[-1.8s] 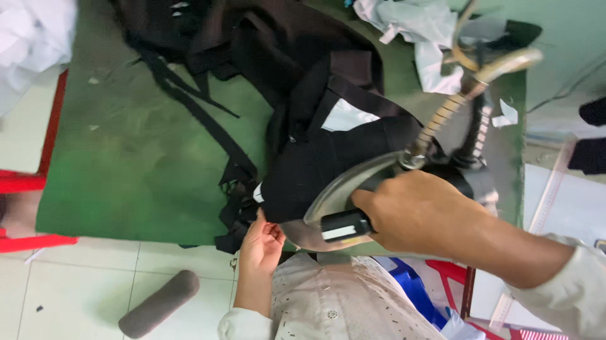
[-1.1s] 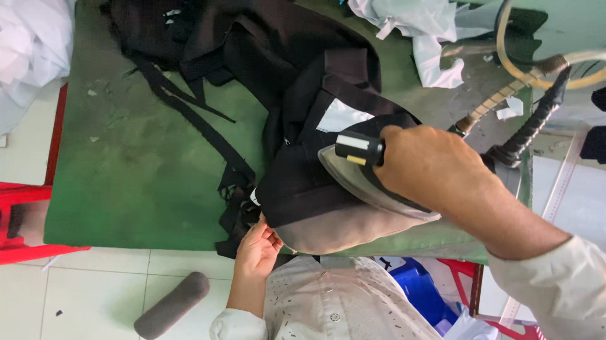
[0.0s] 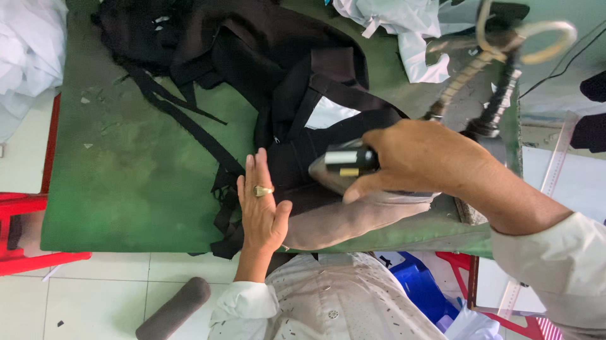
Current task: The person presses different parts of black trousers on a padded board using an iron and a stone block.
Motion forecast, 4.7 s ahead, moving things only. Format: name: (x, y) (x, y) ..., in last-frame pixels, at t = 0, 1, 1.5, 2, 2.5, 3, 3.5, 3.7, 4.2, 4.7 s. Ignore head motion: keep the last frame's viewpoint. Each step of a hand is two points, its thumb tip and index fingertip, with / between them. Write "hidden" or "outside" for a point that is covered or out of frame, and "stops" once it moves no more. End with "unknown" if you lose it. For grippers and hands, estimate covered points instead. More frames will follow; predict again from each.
steam iron: (398, 175) (389, 153) (404, 138) (407, 177) (422, 223) (395, 156) (390, 138) (399, 177) (357, 210) (547, 187)
black trousers: (303, 118) (309, 117) (308, 125) (302, 115) (320, 122) (308, 105) (300, 115) (306, 121) (322, 122) (322, 122)
left hand: (292, 205)/(262, 155) (271, 186)/(256, 152) (291, 199)/(267, 160) (314, 126)/(307, 119) (253, 70)/(242, 76) (314, 193)/(288, 153) (306, 193)/(284, 155) (288, 201)/(275, 167) (225, 214)/(224, 170) (255, 211)/(239, 180)
right hand: (351, 190)/(374, 153) (337, 117)/(384, 115) (365, 82)/(420, 116) (357, 137)/(397, 149) (382, 202)/(422, 188) (356, 91)/(394, 120) (341, 73)/(396, 120) (336, 140)/(387, 163) (292, 241)/(329, 213) (527, 174)/(540, 164)

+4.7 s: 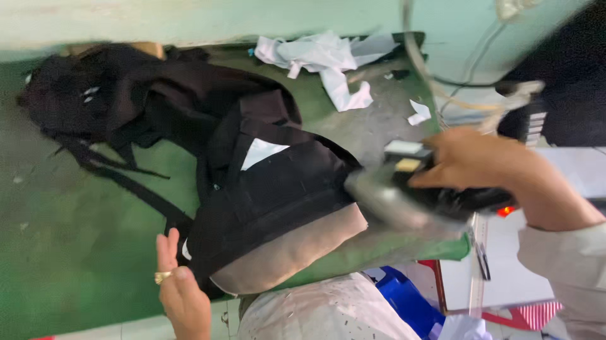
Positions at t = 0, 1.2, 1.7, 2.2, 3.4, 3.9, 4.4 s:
steam iron: (426, 194) (396, 115) stops
speckled stone block: hidden (384, 163) (268, 216) (331, 144) (364, 219) stops
black trousers: (256, 161) (248, 169) (245, 155) (253, 159) (231, 126) (1, 303) (134, 115)
left hand: (177, 268)/(162, 239) (199, 229)/(196, 199) (189, 234)/(186, 196) (227, 222)/(206, 194) (203, 123)/(213, 85) unknown
right hand: (414, 184)/(427, 172) (380, 199)/(405, 146) (254, 253)/(233, 220) (315, 147)/(321, 116) (282, 132)/(242, 93) (155, 238)/(137, 228) unknown

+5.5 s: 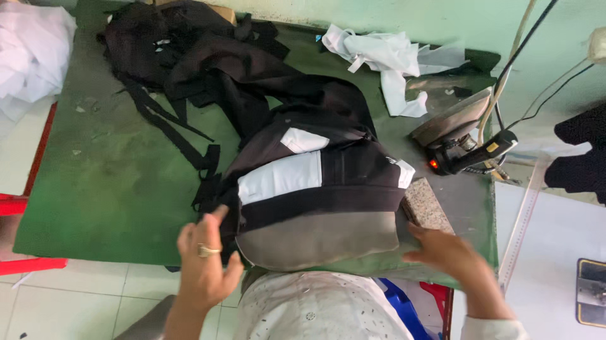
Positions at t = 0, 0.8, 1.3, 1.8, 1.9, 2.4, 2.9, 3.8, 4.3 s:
steam iron: (461, 134) (461, 134) (464, 162) (381, 189) (376, 194) (313, 210) (298, 205) (295, 203) (370, 182)
black trousers: (303, 146) (303, 146) (303, 146) (290, 148) (283, 148) (282, 144) (301, 141) (306, 144) (303, 146)
left hand: (235, 245)/(219, 213) (334, 235)/(329, 200) (353, 240)/(341, 208) (211, 227)/(218, 243) (208, 237)/(239, 250) (237, 221)/(238, 220) (259, 232)/(264, 222) (257, 252)/(255, 260) (250, 247)/(253, 253)
right hand: (414, 244)/(414, 215) (464, 168)/(509, 164) (467, 133)/(484, 141) (347, 171)/(390, 173) (349, 193)/(382, 186) (277, 216)/(320, 203) (262, 218)/(293, 190) (243, 229)/(287, 211) (345, 155)/(384, 171)

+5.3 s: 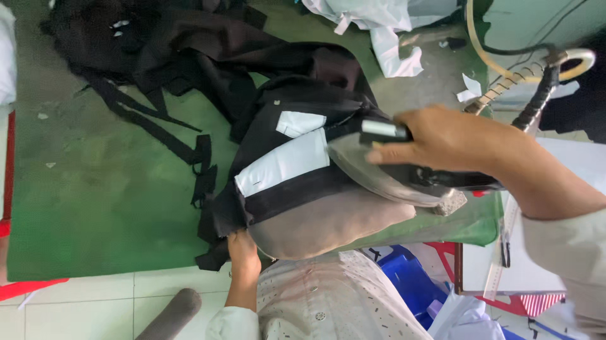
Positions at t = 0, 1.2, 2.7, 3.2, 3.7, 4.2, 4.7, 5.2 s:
steam iron: (402, 165) (379, 166) (428, 173) (400, 195) (480, 167) (489, 99) (478, 111) (478, 111)
speckled stone block: (451, 201) (451, 201) (451, 201) (451, 201) (451, 201) (451, 201) (432, 160) (339, 177)
left hand: (243, 223)/(248, 214) (244, 233)/(246, 231) (245, 222)/(248, 216) (242, 227)/(242, 224) (238, 229)/(243, 229) (224, 224)/(226, 229) (184, 232)/(185, 227) (221, 199)/(242, 157)
right hand: (367, 156)/(405, 155) (328, 176)/(368, 161) (385, 146)/(420, 151) (342, 228)/(361, 196) (456, 147)/(467, 147) (484, 111)/(497, 103) (414, 175)/(437, 146) (317, 215)/(297, 176)

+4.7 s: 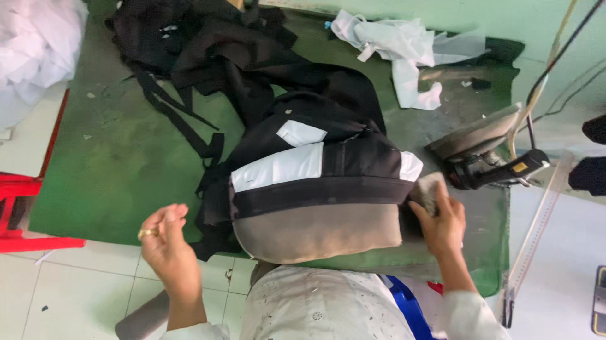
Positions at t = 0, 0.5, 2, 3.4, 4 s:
speckled stone block: (431, 195) (307, 191) (429, 208) stops
black trousers: (308, 140) (308, 140) (311, 138) (257, 159) (288, 149)
left hand: (173, 214)/(176, 210) (206, 188)/(237, 156) (310, 197)/(292, 161) (237, 252)/(226, 225) (307, 240)/(302, 189)
right hand: (413, 207)/(442, 183) (295, 223)/(282, 182) (415, 175)/(406, 191) (360, 142)/(379, 160) (368, 118)/(367, 120)

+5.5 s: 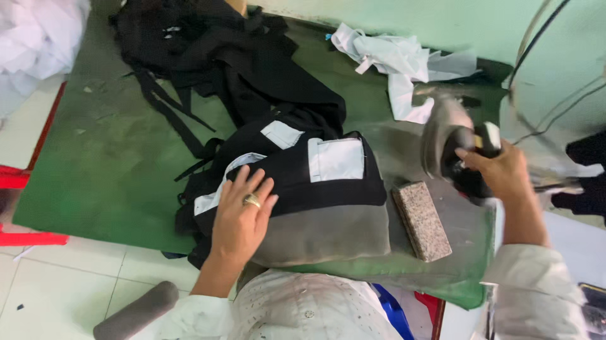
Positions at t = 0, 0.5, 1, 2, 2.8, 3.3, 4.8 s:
steam iron: (459, 151) (374, 202) (275, 173) (230, 207) (252, 164) (311, 198) (378, 207)
black trousers: (289, 151) (270, 152) (243, 145) (247, 145) (212, 140) (258, 148) (278, 157)
left hand: (273, 199)/(271, 182) (282, 199)/(254, 160) (229, 227)/(214, 201) (190, 238)/(236, 236) (226, 232)/(220, 216) (228, 238)/(210, 199) (169, 240)/(222, 241)
right hand: (464, 154)/(483, 165) (339, 205)/(380, 194) (239, 149)/(289, 151) (195, 227)/(246, 193) (206, 135)/(248, 133) (267, 230)/(304, 200) (348, 193)/(387, 196)

